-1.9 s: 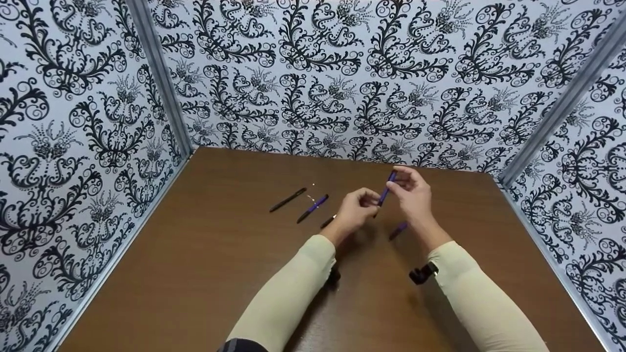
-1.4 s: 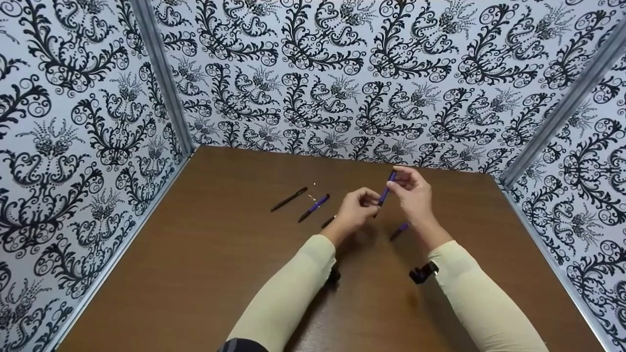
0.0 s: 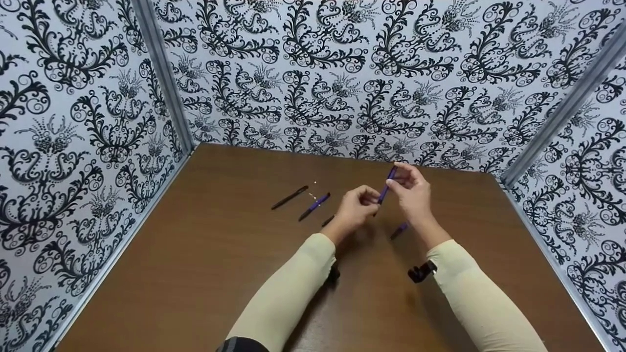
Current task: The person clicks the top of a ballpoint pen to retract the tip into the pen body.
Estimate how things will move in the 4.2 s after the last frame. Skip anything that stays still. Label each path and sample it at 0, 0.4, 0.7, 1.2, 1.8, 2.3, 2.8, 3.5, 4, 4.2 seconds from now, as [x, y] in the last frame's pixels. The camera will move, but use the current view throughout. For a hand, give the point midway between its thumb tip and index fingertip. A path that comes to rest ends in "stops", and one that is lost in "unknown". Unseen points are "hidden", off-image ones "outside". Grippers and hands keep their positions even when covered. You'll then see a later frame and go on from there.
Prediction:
blue ballpoint pen: [385, 191] [385, 191] [385, 191] [386, 191] [383, 192] [381, 193] [381, 195] [376, 203] [375, 209] [373, 212]
left hand: [380, 205] [380, 205] [381, 205] [381, 205] [378, 204] [375, 205] [374, 208] [371, 213] [370, 217] [369, 218]
right hand: [393, 175] [393, 175] [394, 175] [396, 176] [397, 178] [399, 182] [400, 185] [397, 192] stops

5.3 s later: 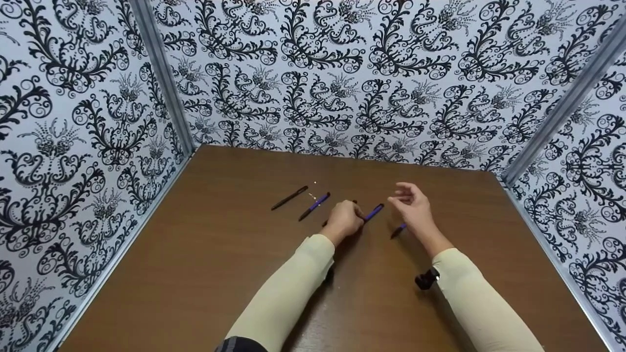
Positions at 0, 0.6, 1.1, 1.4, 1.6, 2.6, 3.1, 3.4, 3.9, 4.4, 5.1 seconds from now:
left hand: [364, 222] [364, 223] [365, 221] [371, 218] [378, 219] [397, 228] [400, 230] [403, 232] [403, 234] [400, 233] [401, 225]
right hand: [395, 194] [394, 195] [395, 196] [403, 195] [411, 195] [421, 211] [419, 210] [416, 211] [412, 216] [414, 216] [417, 205]

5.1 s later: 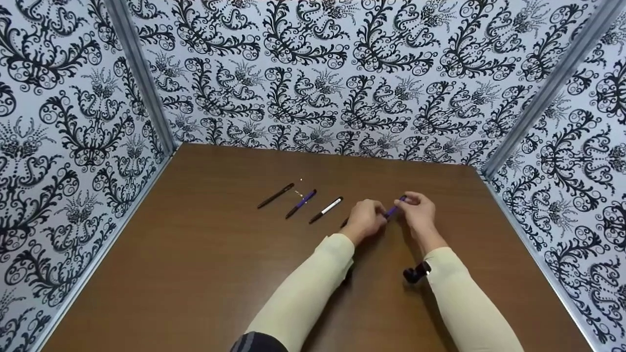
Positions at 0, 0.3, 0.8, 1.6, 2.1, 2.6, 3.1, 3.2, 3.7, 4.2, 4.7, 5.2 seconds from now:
blue ballpoint pen: [390, 212] [391, 207] [390, 200] [389, 197] stops
right hand: [402, 200] [402, 194] [401, 187] [399, 183] stops

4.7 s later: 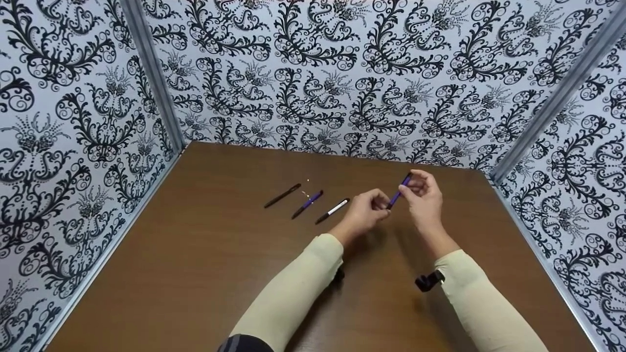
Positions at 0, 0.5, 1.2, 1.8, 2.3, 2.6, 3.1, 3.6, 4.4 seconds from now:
blue ballpoint pen: [396, 197] [396, 197] [393, 198] [393, 207] [388, 215] [387, 218] [386, 222] stops
left hand: [391, 212] [391, 212] [387, 213] [386, 220] [382, 227] [381, 229] stops
right hand: [408, 182] [408, 183] [411, 187] [418, 195] [415, 199] stops

